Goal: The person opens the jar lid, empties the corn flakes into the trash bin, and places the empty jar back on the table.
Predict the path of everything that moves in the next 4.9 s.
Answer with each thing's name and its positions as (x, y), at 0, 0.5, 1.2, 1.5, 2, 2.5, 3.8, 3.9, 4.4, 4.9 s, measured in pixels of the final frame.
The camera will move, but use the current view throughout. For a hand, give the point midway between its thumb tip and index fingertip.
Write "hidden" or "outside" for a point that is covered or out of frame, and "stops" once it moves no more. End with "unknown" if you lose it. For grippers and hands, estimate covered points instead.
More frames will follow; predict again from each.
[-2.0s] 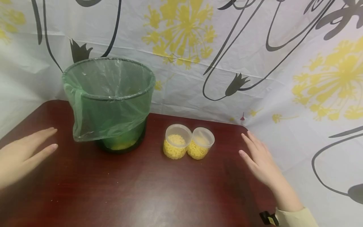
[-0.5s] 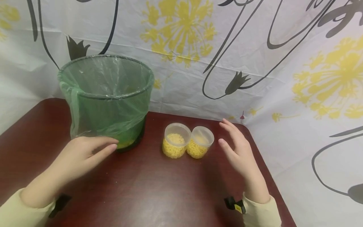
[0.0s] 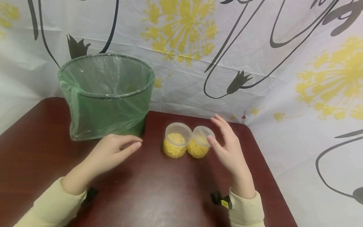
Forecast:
wide clear plastic jar of corn flakes: (176, 141) (176, 141) (176, 141) (176, 141) (176, 141) (175, 143) (175, 145) (175, 145) (174, 147) (173, 148)
left hand: (144, 144) (156, 137) (166, 130) (167, 133) (168, 136) unknown
right hand: (213, 127) (204, 126) (190, 127) (183, 130) (180, 133) (180, 133) (180, 134) (179, 134) stops

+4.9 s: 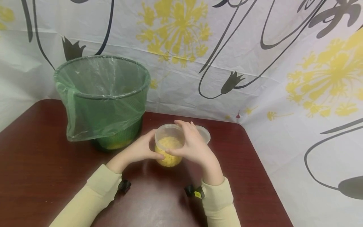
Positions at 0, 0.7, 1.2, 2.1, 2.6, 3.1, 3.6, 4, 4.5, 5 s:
wide clear plastic jar of corn flakes: (169, 147) (167, 151) (163, 156) (163, 164) (160, 170) (161, 172) stops
round translucent jar lid: (170, 137) (169, 142) (165, 147) (165, 157) (162, 163) (163, 165) (163, 166) stops
left hand: (168, 144) (167, 148) (164, 153) (164, 161) (162, 167) (163, 168) (164, 169) (165, 171) stops
right hand: (174, 136) (172, 139) (168, 146) (168, 154) (166, 162) (166, 165) (166, 166) (166, 169) (167, 172) (169, 172)

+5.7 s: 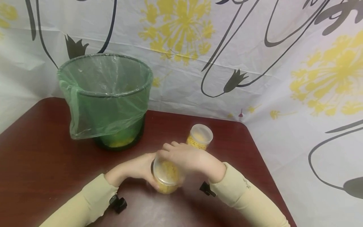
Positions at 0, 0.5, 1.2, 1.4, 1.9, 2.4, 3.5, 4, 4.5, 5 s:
right hand: (172, 172) (168, 169) (171, 170) (170, 173) (172, 172) (165, 169) (169, 171) (163, 173) (163, 167) (165, 169)

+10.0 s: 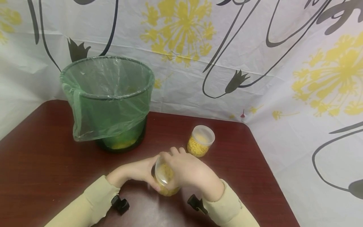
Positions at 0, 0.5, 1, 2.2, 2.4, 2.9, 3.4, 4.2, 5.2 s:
round translucent jar lid: (171, 170) (171, 169) (174, 165) (201, 162) (202, 163) (203, 168) (202, 171) stops
right hand: (166, 173) (166, 174) (172, 167) (198, 158) (199, 161) (199, 167) stops

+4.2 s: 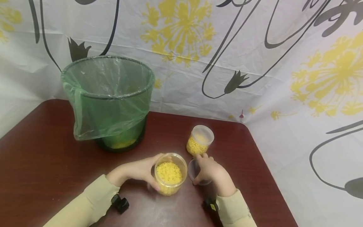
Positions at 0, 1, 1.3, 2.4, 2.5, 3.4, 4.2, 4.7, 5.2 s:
wide clear plastic jar of corn flakes: (170, 174) (167, 175) (162, 173) (139, 162) (139, 162) (121, 140) (98, 105) hidden hidden
left hand: (170, 173) (167, 173) (163, 172) (140, 161) (139, 161) (119, 139) (95, 104) unknown
right hand: (197, 171) (196, 168) (197, 164) (188, 119) (186, 115) (166, 89) (151, 89) stops

